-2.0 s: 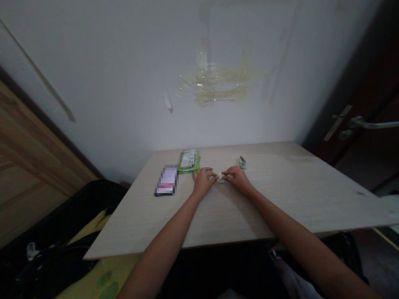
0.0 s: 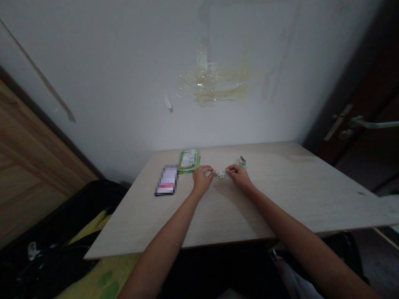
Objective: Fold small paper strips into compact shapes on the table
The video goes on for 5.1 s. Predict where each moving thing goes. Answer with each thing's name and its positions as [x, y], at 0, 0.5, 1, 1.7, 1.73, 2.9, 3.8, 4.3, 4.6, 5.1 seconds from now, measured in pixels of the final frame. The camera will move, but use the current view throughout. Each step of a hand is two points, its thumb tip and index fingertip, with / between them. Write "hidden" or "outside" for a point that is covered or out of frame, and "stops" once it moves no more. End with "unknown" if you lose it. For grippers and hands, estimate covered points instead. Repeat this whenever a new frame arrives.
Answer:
left hand: [213, 172]/[214, 171] [211, 171]/[212, 171] [216, 175]/[216, 172] [215, 176]/[214, 174] [215, 176]/[214, 174] [216, 177]/[212, 177] [216, 178]/[214, 178] [219, 180]/[218, 178] stops

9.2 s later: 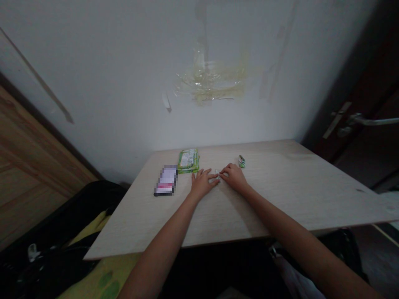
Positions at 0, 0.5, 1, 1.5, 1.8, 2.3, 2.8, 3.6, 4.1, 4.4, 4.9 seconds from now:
folded green and white paper piece: [241, 161] [241, 161] [241, 161] [241, 161] [241, 161] [241, 161] [241, 161] [241, 161] [240, 162] [240, 162] [234, 165]
right hand: [220, 174]/[221, 173] [220, 176]/[222, 173] [220, 179]/[221, 174] [220, 180]/[221, 174] [220, 179]/[221, 173] [220, 182]/[220, 173] [220, 183]/[220, 173] [224, 178]/[222, 178] [239, 166]/[238, 157] [238, 168]/[242, 159] [234, 166]/[233, 165]

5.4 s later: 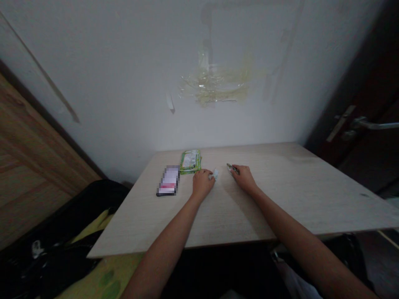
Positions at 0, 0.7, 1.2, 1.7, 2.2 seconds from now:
folded green and white paper piece: [233, 169] [229, 171] [229, 169] [226, 171] [225, 172]
right hand: [231, 171]/[231, 167] [228, 172]/[229, 169] [227, 172]/[228, 166] [224, 172]/[228, 168] [223, 172]/[227, 167]

